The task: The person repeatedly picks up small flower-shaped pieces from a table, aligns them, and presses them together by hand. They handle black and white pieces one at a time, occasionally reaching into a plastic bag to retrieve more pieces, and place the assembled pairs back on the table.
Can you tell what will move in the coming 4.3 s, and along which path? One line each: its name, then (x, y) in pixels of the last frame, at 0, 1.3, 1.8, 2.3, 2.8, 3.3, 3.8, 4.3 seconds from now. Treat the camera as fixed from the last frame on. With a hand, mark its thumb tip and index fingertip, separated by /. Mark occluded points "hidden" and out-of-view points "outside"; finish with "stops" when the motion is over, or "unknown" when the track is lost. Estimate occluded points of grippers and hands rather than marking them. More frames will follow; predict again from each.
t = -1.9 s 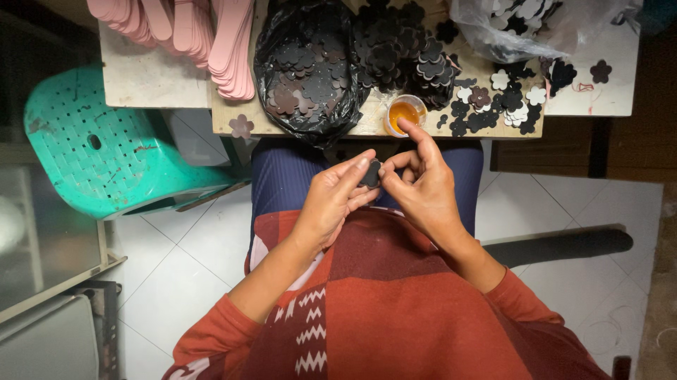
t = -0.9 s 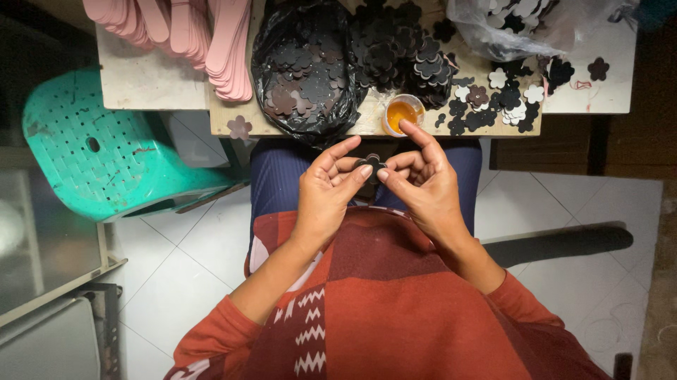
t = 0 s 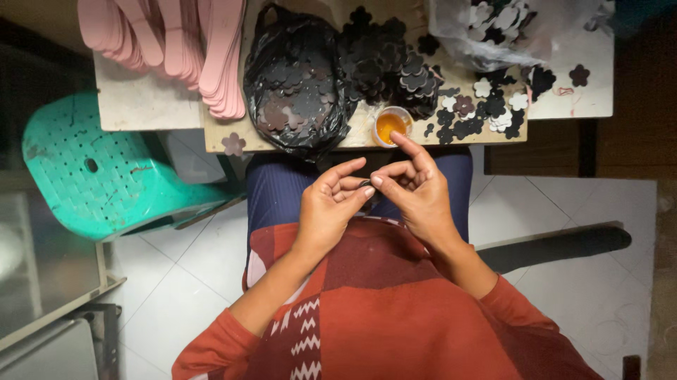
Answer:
left hand: (368, 190)/(362, 160) (353, 187)/(354, 169) (366, 190)/(367, 173) (364, 191)/(365, 174) (363, 190)/(366, 173) (362, 191)/(364, 175) (366, 193)/(367, 176) (373, 187)/(378, 174)
right hand: (379, 180)/(396, 135) (440, 73)/(482, 32) (492, 122)/(549, 86) (519, 112)/(573, 88) (478, 141)/(499, 104) (455, 138)/(497, 98) (456, 137)/(502, 91) (441, 167)/(480, 134)

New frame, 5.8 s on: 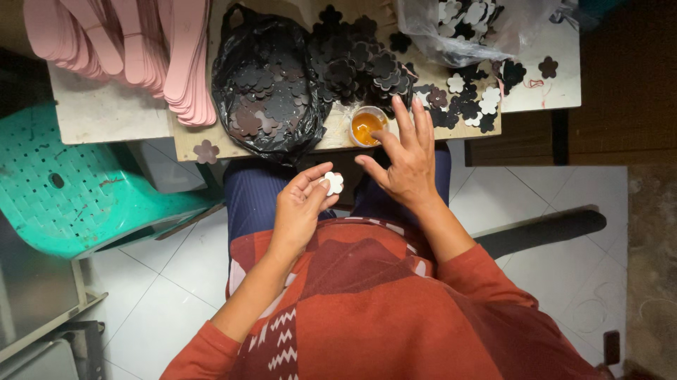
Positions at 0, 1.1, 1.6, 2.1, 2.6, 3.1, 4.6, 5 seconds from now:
small black flower piece with white back: (333, 183) (344, 178) (345, 180) (345, 179) (348, 186) (349, 183) (347, 181) (345, 187)
brown flower piece: hidden hidden hidden hidden hidden hidden (328, 174) (341, 186)
left hand: (327, 181)/(331, 165) (333, 180)/(335, 154) (331, 179)/(334, 154) (331, 179)/(332, 154) (338, 183)/(341, 160) (339, 178)/(344, 158) (304, 162)/(331, 153) (319, 171)/(347, 166)
right hand: (358, 159)/(377, 136) (360, 189)/(350, 178) (360, 193)/(351, 181) (385, 198)/(371, 197) (360, 189)/(361, 161) (362, 185)/(365, 157) (363, 176)/(367, 138) (361, 179)/(364, 138)

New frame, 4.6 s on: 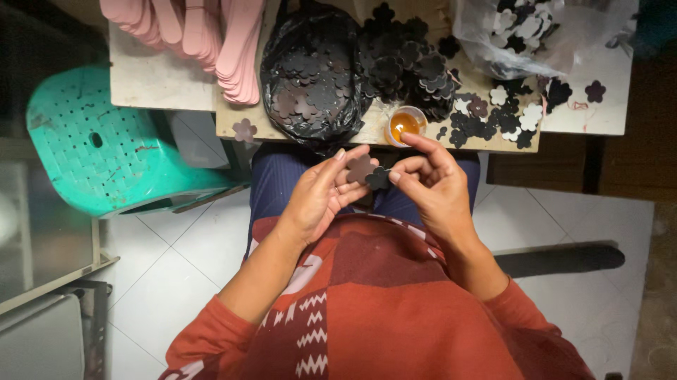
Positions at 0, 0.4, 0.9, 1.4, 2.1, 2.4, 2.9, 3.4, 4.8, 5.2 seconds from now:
small black flower piece with white back: (378, 178) (374, 184) (373, 200) (372, 203) (371, 202) (370, 202) (374, 196) (368, 177) (373, 183) (374, 180)
brown flower piece: (360, 169) (371, 183) (372, 199) (371, 202) (370, 201) (370, 201) (374, 196) (368, 176) (373, 183) (374, 179)
left hand: (339, 154)/(365, 149) (352, 165)/(378, 164) (357, 171)/(378, 182) (360, 172)/(382, 185) (359, 176)/(378, 177) (363, 176)/(379, 177) (372, 193)/(378, 169) (369, 182)/(366, 151) (348, 170)/(345, 153) (365, 185)/(358, 158)
right hand: (395, 176)/(404, 139) (392, 178)/(401, 138) (389, 191)/(388, 145) (386, 193)/(385, 147) (383, 191)/(386, 146) (383, 191)/(386, 147) (386, 189)/(392, 145) (385, 183)/(398, 143) (386, 186)/(397, 144) (385, 187)/(395, 148)

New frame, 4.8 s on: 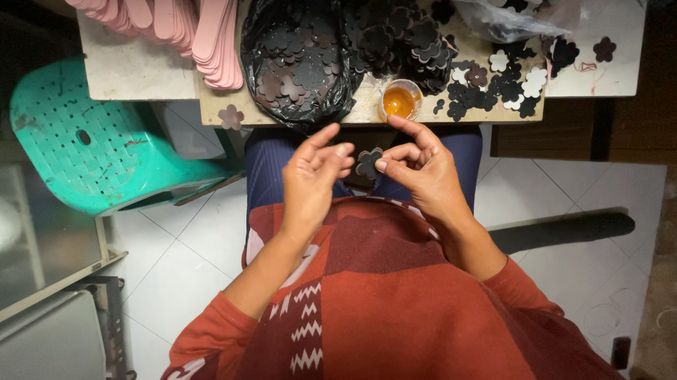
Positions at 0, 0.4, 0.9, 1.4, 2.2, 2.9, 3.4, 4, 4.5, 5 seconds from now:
small black flower piece with white back: hidden hidden hidden hidden hidden hidden hidden hidden (449, 133) (394, 172)
left hand: (342, 152)/(339, 134) (361, 166)/(352, 138) (363, 169)/(356, 145) (358, 166)/(354, 144) (345, 168)/(350, 158) (355, 173)/(359, 161) (360, 175)/(364, 163) (358, 178)/(361, 166) (375, 177)/(380, 162) (355, 150)/(371, 147)
right hand: (382, 165)/(392, 121) (382, 167)/(390, 125) (379, 167)/(387, 123) (372, 166)/(383, 118) (402, 49)/outside (526, 91)/(604, 59) (510, 100)/(557, 61) (472, 116)/(518, 71) (464, 132)/(508, 88) (409, 169)/(434, 118)

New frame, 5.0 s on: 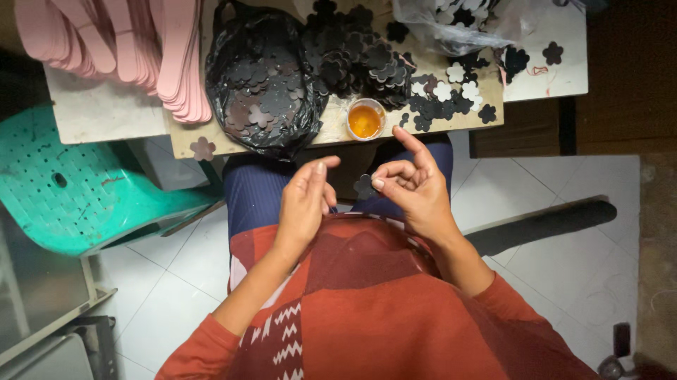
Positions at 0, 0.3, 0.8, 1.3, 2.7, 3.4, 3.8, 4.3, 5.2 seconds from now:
small black flower piece with white back: (365, 186) (347, 185) (340, 174) (342, 175) (342, 185) (343, 175) stops
left hand: (326, 168)/(342, 163) (340, 180)/(347, 168) (329, 177)/(331, 151) (331, 177)/(332, 150) (335, 182)/(336, 154) (236, 91)/(231, 74) (253, 66)/(249, 52) (238, 109)/(232, 95) (226, 105)/(224, 94)
right hand: (378, 183)/(397, 131) (363, 197)/(372, 147) (380, 174)/(363, 165) (359, 191)/(342, 178) (353, 186)/(356, 168) (359, 179)/(359, 151) stops

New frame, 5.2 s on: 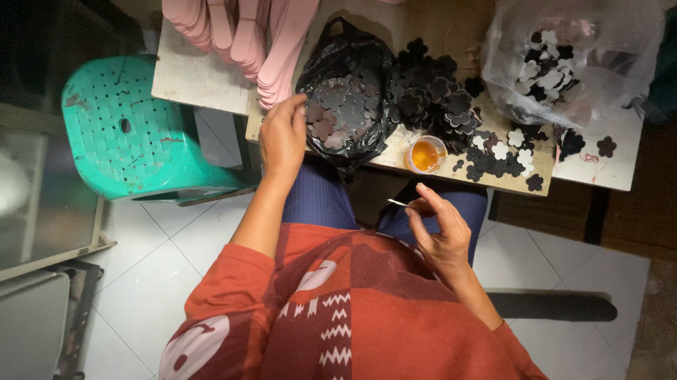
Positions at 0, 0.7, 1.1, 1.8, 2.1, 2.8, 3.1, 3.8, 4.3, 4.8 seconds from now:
small black flower piece with white back: (398, 203) (400, 196) (404, 186) (387, 210) (383, 214) (381, 214) (382, 212) (377, 210) (384, 211) (384, 213)
brown flower piece: hidden (324, 114) (357, 164) (378, 206) (380, 210) (380, 212) (381, 210) (377, 209) (384, 210) (384, 212)
left hand: (307, 107)/(308, 98) (324, 108)/(315, 105) (343, 157)/(357, 144) (363, 190)/(380, 182) (362, 191)/(379, 186) (364, 194)/(379, 187) (373, 200)/(382, 187) (380, 215)/(376, 183) (378, 212)/(375, 185) (378, 212)/(377, 190)
right hand: (409, 209)/(420, 184) (413, 206)/(432, 175) (418, 195)/(433, 163) (406, 211)/(417, 174) (401, 215)/(410, 175) (398, 214)/(408, 176) (397, 211)/(408, 174) (400, 208)/(416, 175) (394, 215)/(406, 179) (394, 213)/(404, 180)

